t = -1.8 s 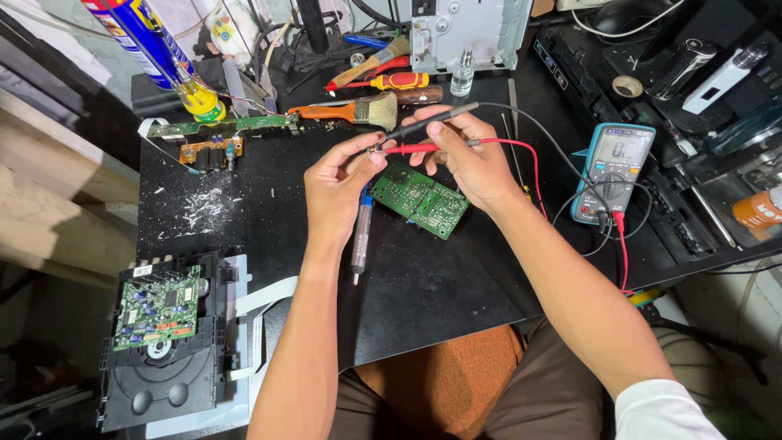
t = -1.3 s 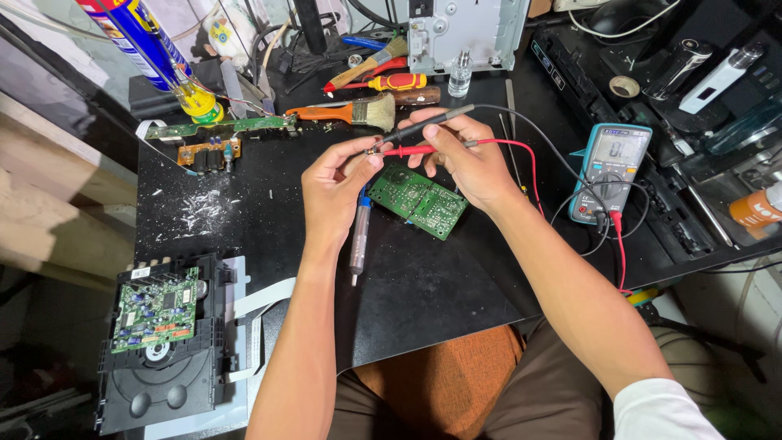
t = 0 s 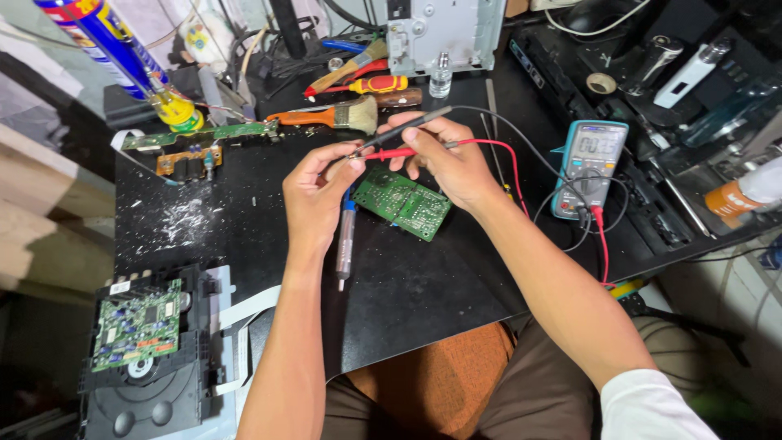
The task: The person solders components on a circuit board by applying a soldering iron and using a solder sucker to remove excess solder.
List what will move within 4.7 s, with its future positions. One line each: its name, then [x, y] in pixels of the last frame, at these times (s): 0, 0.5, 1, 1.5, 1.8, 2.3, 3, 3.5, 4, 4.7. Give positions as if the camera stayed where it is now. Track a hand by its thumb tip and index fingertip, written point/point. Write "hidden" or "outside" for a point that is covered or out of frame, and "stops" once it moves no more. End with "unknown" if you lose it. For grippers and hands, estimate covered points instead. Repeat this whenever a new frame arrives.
green circuit board with brown component side: [402, 204] [402, 204] [402, 204] [402, 204] [402, 204] [402, 204] [418, 213] [330, 175] [319, 177] [334, 179]
red and black multimeter probes: [393, 143] [444, 124] [480, 179] [454, 180] [439, 185] stops
small electronic component: [354, 154] [357, 151] [347, 150] [351, 148] [362, 148] [384, 150] hidden hidden [351, 195] [345, 199]
left hand: [359, 163]/[355, 148] [355, 159]/[352, 146] [352, 158]/[344, 146] [348, 156]/[348, 143] [362, 162]/[357, 146] [388, 171]/[365, 137] [438, 244]/[424, 179] [273, 160]/[341, 132] [261, 167]/[326, 133] [295, 151]/[348, 144]
right hand: [409, 135]/[393, 120] [462, 103]/[449, 99] [458, 131]/[479, 142] [453, 128]/[491, 148] [445, 113]/[457, 117] [395, 158]/[388, 143] [440, 114]/[439, 95] [393, 154]/[391, 141] [356, 205]/[354, 188] [359, 212]/[353, 199]

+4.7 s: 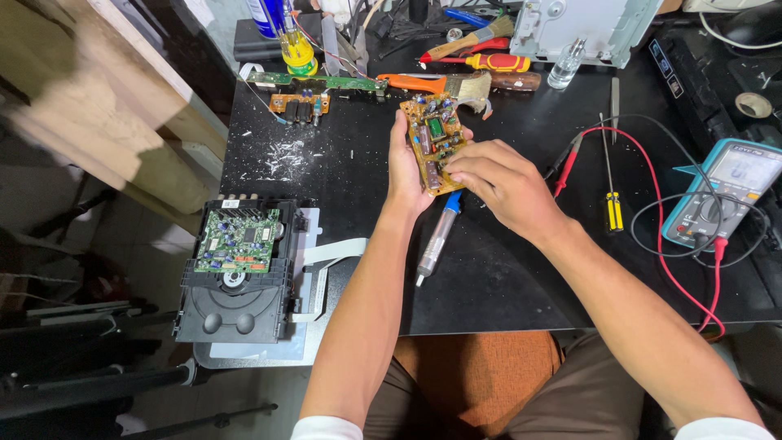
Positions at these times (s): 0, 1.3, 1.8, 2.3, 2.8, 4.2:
green circuit board with brown component side: [435, 144] [440, 145] [441, 145] [443, 143] [446, 145] [509, 153]
left hand: [398, 110]/[452, 113] [405, 112]/[453, 120] [406, 113]/[456, 121] [406, 114]/[451, 120] [407, 116]/[439, 118] [500, 140]/[502, 119]
right hand: [455, 182]/[452, 168] [453, 184]/[454, 170] [452, 182]/[453, 170] [455, 201]/[453, 166] [457, 191]/[451, 163] [516, 115]/[520, 106]

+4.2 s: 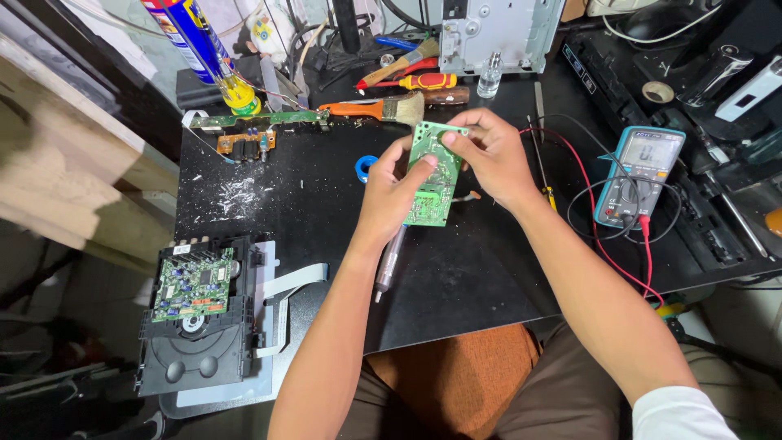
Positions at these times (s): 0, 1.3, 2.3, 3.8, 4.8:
green circuit board with brown component side: [434, 175] [332, 345] [323, 306] [349, 180] [335, 168]
blue-handled soldering iron: hidden [426, 177] [450, 155] [472, 150] [432, 157]
left hand: [433, 161]/[433, 141] [321, 333]/[325, 316] [311, 289]/[315, 269] [330, 167]/[345, 155] [316, 159]/[330, 143]
right hand: [445, 137]/[449, 127] [411, 186]/[431, 176] [441, 159]/[446, 142] [489, 133]/[493, 114] [445, 137]/[452, 114]

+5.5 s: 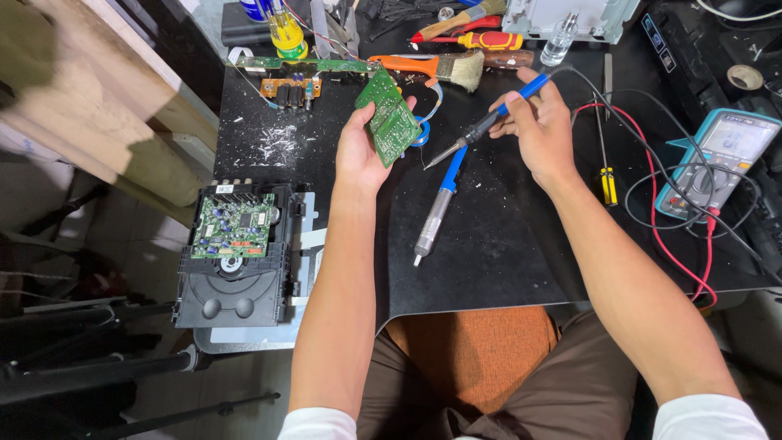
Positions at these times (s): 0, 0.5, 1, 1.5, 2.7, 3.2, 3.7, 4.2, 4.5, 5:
green circuit board with brown component side: [389, 117] [389, 117] [389, 117] [388, 113] [453, 150] [456, 154] stops
blue-handled soldering iron: [492, 117] [495, 116] [491, 118] [512, 101] [558, 77] stops
left hand: [370, 103]/[387, 87] [371, 103]/[388, 87] [371, 101]/[388, 87] [369, 97]/[389, 83] [449, 127]/[455, 120] [454, 133]/[460, 128] stops
right hand: [513, 95]/[521, 71] [517, 93]/[525, 72] [513, 96]/[521, 74] [546, 75]/[547, 57] [612, 52]/[617, 36] [606, 53]/[616, 36] stops

